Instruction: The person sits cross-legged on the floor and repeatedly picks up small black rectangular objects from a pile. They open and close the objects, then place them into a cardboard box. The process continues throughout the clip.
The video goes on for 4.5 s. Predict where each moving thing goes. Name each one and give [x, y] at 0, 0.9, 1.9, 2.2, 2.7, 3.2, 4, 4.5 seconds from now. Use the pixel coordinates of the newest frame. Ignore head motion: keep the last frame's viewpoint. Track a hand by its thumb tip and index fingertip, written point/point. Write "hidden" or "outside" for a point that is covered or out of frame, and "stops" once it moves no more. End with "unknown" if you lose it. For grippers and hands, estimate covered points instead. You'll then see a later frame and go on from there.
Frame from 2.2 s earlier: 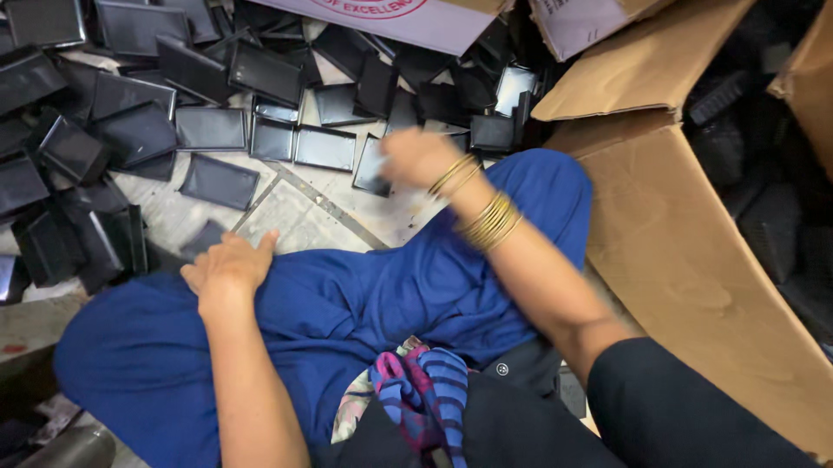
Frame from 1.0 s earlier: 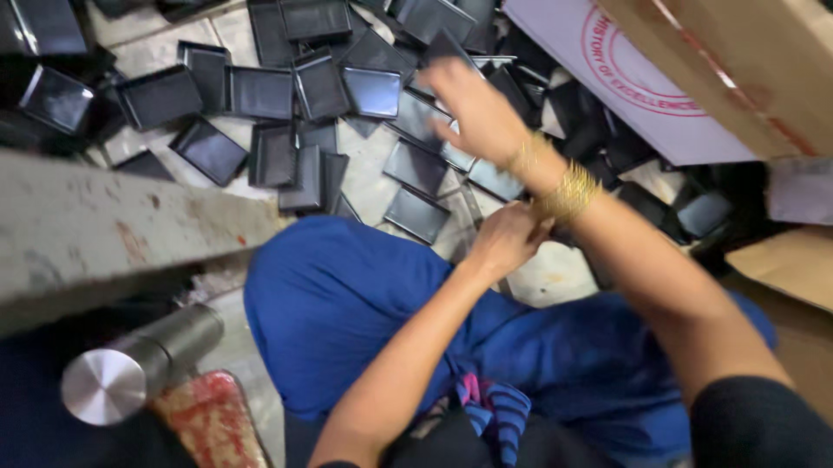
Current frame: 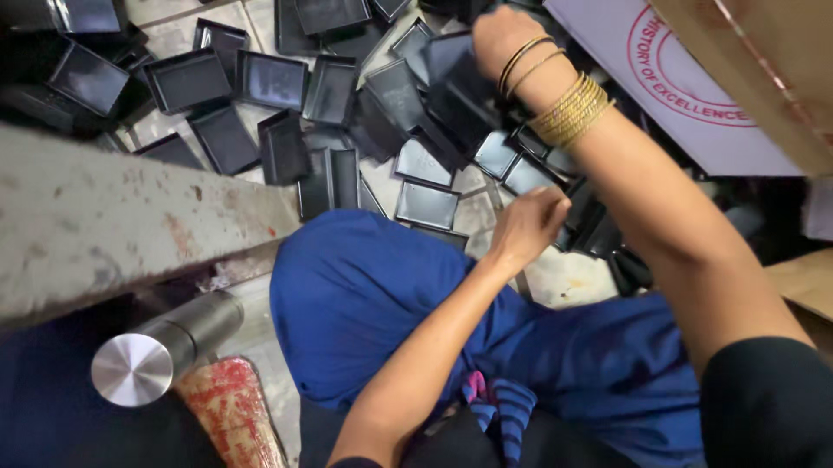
black ribbed plastic case half: hidden [586, 127] [447, 166] [459, 168] [479, 179] [484, 179] [549, 173] hidden
black plastic case lid: hidden hidden [515, 188] [526, 167] [506, 175] [500, 178] [559, 166] hidden
left hand: [566, 205]/[560, 207] [531, 164]/[549, 166] [415, 137]/[442, 111] [432, 140]/[457, 115] [463, 153]/[482, 123] [466, 157]/[484, 125] [407, 146]/[429, 142] [351, 148]/[385, 125]

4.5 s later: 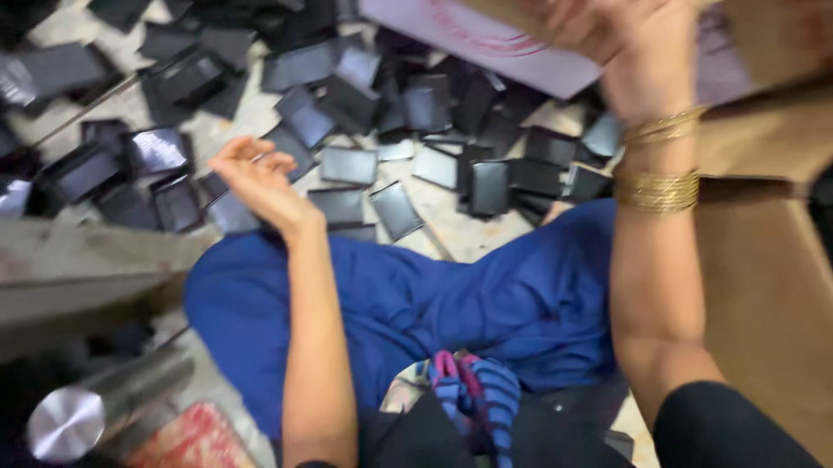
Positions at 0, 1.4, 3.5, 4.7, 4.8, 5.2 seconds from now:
black plastic case half: hidden hidden hidden hidden [230, 112] [338, 126]
left hand: [212, 166]/[246, 141] [246, 142]/[242, 121] [376, 192]/[352, 209] [374, 171]/[350, 163] [353, 167]/[341, 163] [349, 124]/[296, 86]
right hand: [537, 45]/[531, 64] [369, 190]/[362, 163] [709, 26]/[693, 13] unknown

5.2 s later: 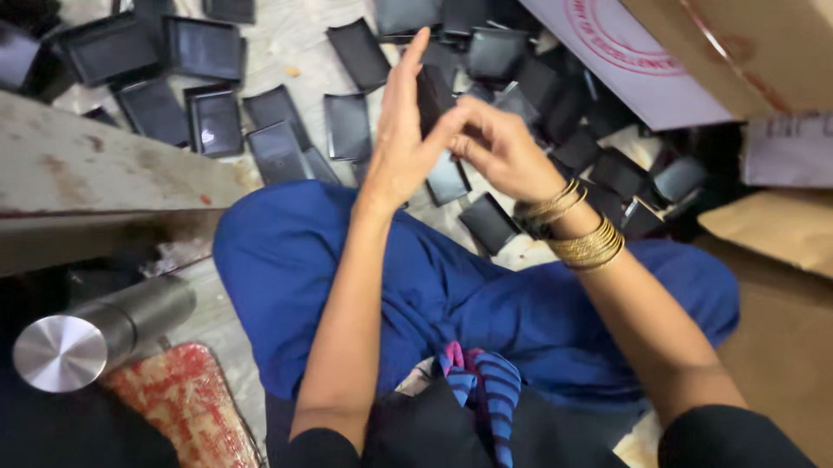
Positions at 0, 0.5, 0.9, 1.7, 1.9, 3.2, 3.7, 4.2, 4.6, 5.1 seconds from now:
black plastic case half: [435, 101] [335, 119] [350, 111] [404, 122] [407, 123] hidden hidden hidden hidden hidden
black plastic case lid: hidden [416, 147] [423, 161] [420, 120] [423, 120] hidden hidden hidden hidden hidden
black ribbed plastic case half: hidden hidden hidden hidden hidden hidden hidden hidden [480, 86] [439, 171]
left hand: [454, 106]/[408, 42] [274, 92]/[315, 66] [299, 82]/[327, 54] [381, 99]/[403, 69] [372, 97]/[397, 64] [336, 101]/[370, 87] [328, 95]/[363, 86] [336, 86]/[353, 79] [476, 123]/[443, 61] [433, 115]/[468, 108]
right hand: [448, 130]/[447, 123] [424, 165]/[428, 155] [427, 189]/[440, 145] [412, 167]/[434, 95] [413, 164]/[440, 86] [786, 77]/[779, 51] unknown

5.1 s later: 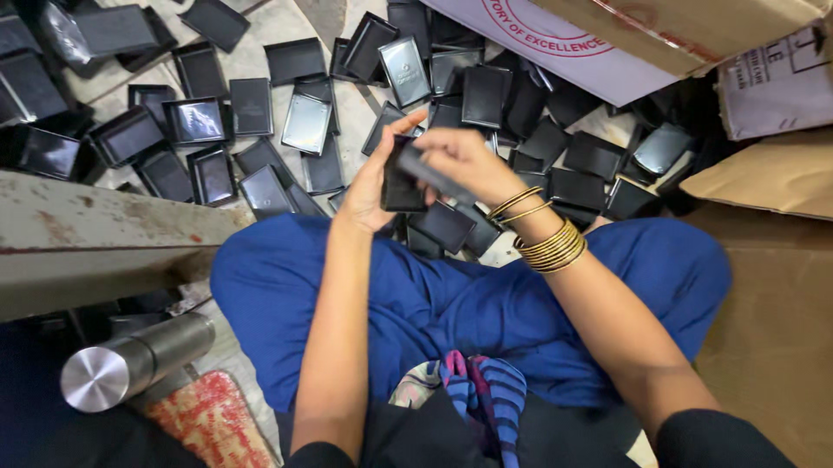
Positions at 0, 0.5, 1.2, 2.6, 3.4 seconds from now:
black ribbed plastic case half: [401, 179] [381, 158] [387, 154] [727, 15] hidden
black plastic case lid: [435, 174] [406, 147] [399, 149] [732, 9] hidden
left hand: [381, 129]/[418, 118] [349, 128]/[385, 109] [357, 126]/[387, 98] [362, 164]/[344, 185] [392, 152]/[365, 139]
right hand: [429, 157]/[416, 150] [411, 188]/[412, 153] [393, 177]/[402, 108] [737, 48]/[711, 61] [434, 148]/[440, 134]

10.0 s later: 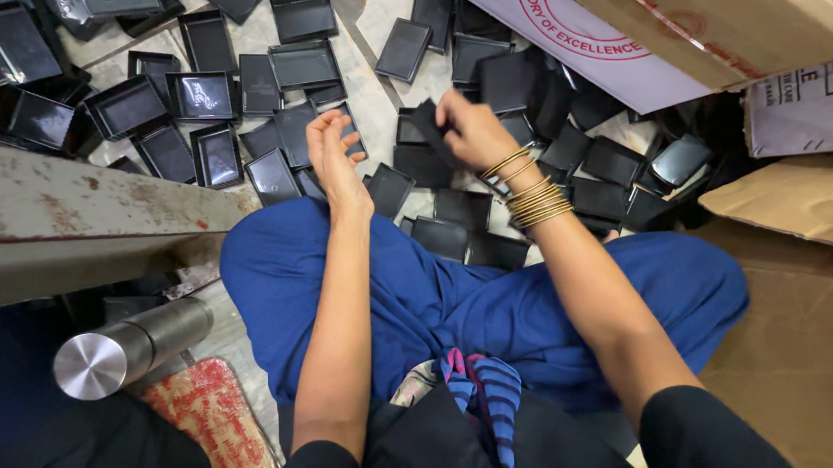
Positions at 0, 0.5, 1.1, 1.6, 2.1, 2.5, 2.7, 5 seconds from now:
black plastic case lid: [505, 82] [505, 82] [465, 89] [463, 119] [442, 119] [411, 129] [404, 117] hidden
black ribbed plastic case half: hidden hidden hidden [414, 149] [403, 115] [397, 119] [377, 123] hidden
left hand: [334, 121]/[338, 114] [355, 118]/[362, 115] [413, 169]/[411, 133] [403, 149]/[389, 139] [398, 117]/[376, 91] [391, 119]/[385, 83] [362, 113]/[367, 80] [299, 127]/[316, 117]
right hand: [447, 133]/[442, 114] [417, 140]/[419, 104] [477, 96]/[487, 82] [472, 114]/[470, 110] [444, 131]/[443, 98] [409, 163]/[421, 129] [407, 155]/[420, 101] outside/[810, 45]

